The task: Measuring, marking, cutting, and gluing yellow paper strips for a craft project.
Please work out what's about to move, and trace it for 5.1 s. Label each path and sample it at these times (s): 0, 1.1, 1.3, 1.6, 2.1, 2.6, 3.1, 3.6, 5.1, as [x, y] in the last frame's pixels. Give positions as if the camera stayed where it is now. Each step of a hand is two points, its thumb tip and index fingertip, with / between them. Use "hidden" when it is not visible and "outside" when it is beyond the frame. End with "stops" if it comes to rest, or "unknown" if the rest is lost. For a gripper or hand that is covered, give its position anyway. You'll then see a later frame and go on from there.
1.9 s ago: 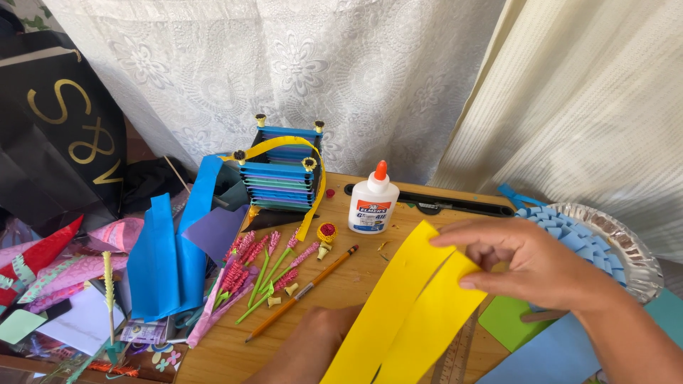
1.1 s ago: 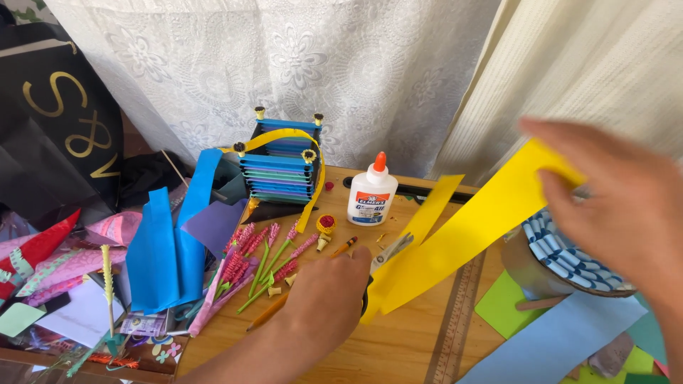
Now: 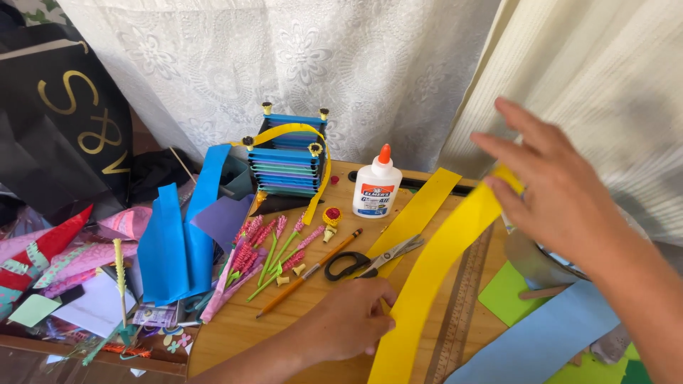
wide yellow paper strip: [429, 272] [427, 284] [429, 285] [431, 290] [431, 290] [431, 290] [421, 286] [413, 286] [447, 304]
white glue bottle with orange tip: [377, 188] [377, 188] [377, 188] [380, 183] [449, 235] [441, 245] [370, 198] [408, 175] [334, 173]
left hand: [393, 321]/[398, 319] [376, 209]/[356, 159] [384, 200]/[360, 149] [388, 196]/[378, 168] [436, 234]/[462, 218] [442, 249]/[451, 246] [388, 205]/[377, 196] [435, 184]/[418, 175] [339, 173]/[338, 162]
right hand: [491, 184]/[473, 142] [462, 314]/[433, 296] [469, 300]/[441, 282] [455, 293]/[450, 289] [452, 261]/[464, 229] [450, 285]/[462, 271] [418, 317]/[407, 296] [429, 286]/[408, 267] [483, 325]/[464, 286]

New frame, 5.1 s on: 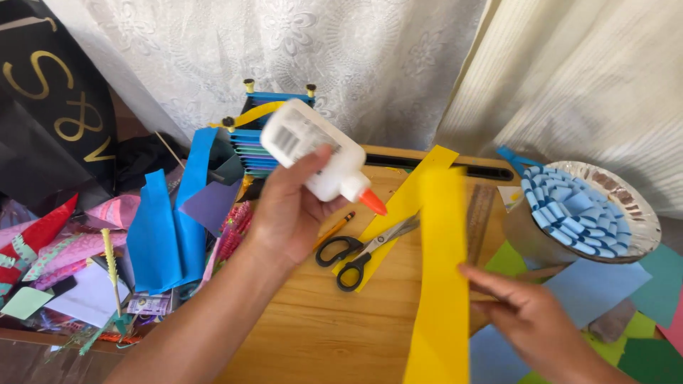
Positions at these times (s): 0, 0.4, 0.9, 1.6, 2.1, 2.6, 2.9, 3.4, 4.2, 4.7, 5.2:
wide yellow paper strip: [443, 288] [438, 295] [444, 273] [430, 275] [426, 276] [426, 273] [427, 273] stops
white glue bottle with orange tip: [318, 153] [388, 164] [415, 165] [378, 246] [366, 274] [366, 278] [370, 277] [379, 270] [381, 274] [387, 269] [400, 254]
left hand: [324, 152]/[324, 140] [406, 168]/[399, 159] [433, 179]/[426, 164] [392, 273]/[398, 249] [376, 305]/[384, 274] [375, 310]/[382, 266] [379, 308]/[384, 273] [389, 300]/[392, 272] [390, 308]/[394, 281] [395, 300]/[394, 275] [409, 284]/[407, 260]
right hand: [481, 305]/[461, 267] [459, 302]/[448, 295] [455, 292]/[443, 263] [445, 313]/[423, 298] [441, 329]/[419, 310] stops

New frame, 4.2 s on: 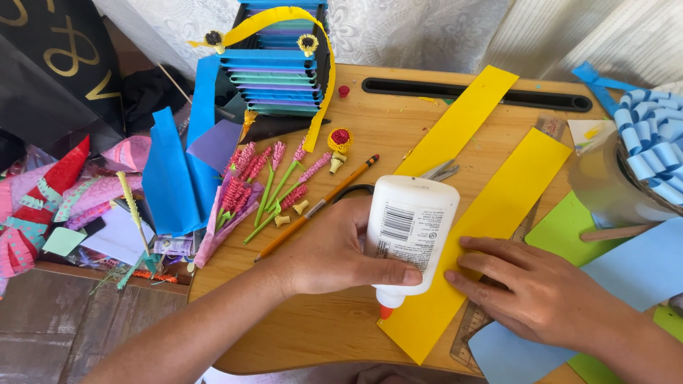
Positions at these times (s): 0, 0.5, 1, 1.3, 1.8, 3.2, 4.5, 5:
wide yellow paper strip: [475, 240] [474, 241] [474, 240] [475, 241] [477, 237] [491, 224] [493, 222] [479, 234]
white glue bottle with orange tip: [409, 238] [417, 231] [436, 212] [448, 198] [473, 173] [524, 102] [562, 41] [470, 57]
left hand: [419, 280]/[425, 245] [425, 270]/[425, 236] [445, 251]/[442, 218] [458, 237]/[456, 203] [479, 210]/[480, 177] [532, 137]/[529, 106] [578, 72]/[563, 41] [434, 44]/[456, 47]

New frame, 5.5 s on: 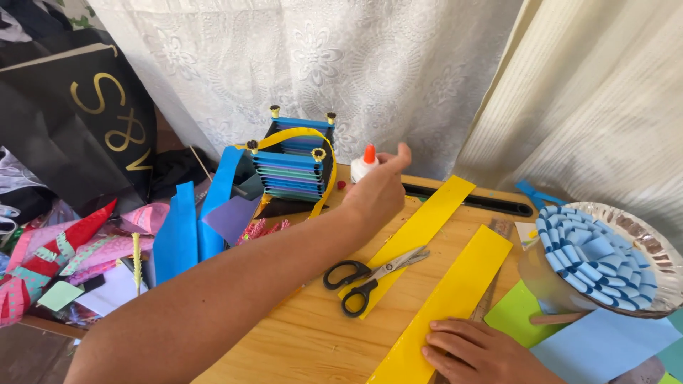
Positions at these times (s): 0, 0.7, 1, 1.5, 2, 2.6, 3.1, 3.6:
wide yellow paper strip: [443, 311] [408, 312] [397, 318] [425, 351] [427, 362] [419, 365] [396, 342] [409, 314]
white glue bottle with orange tip: [365, 171] [365, 188] stops
right hand: [437, 375]/[422, 351] [390, 361]/[385, 348] [357, 350]/[362, 345] [422, 375]/[408, 359] outside/[428, 373] outside/[441, 381] outside/[376, 287] [376, 297]/[366, 269]

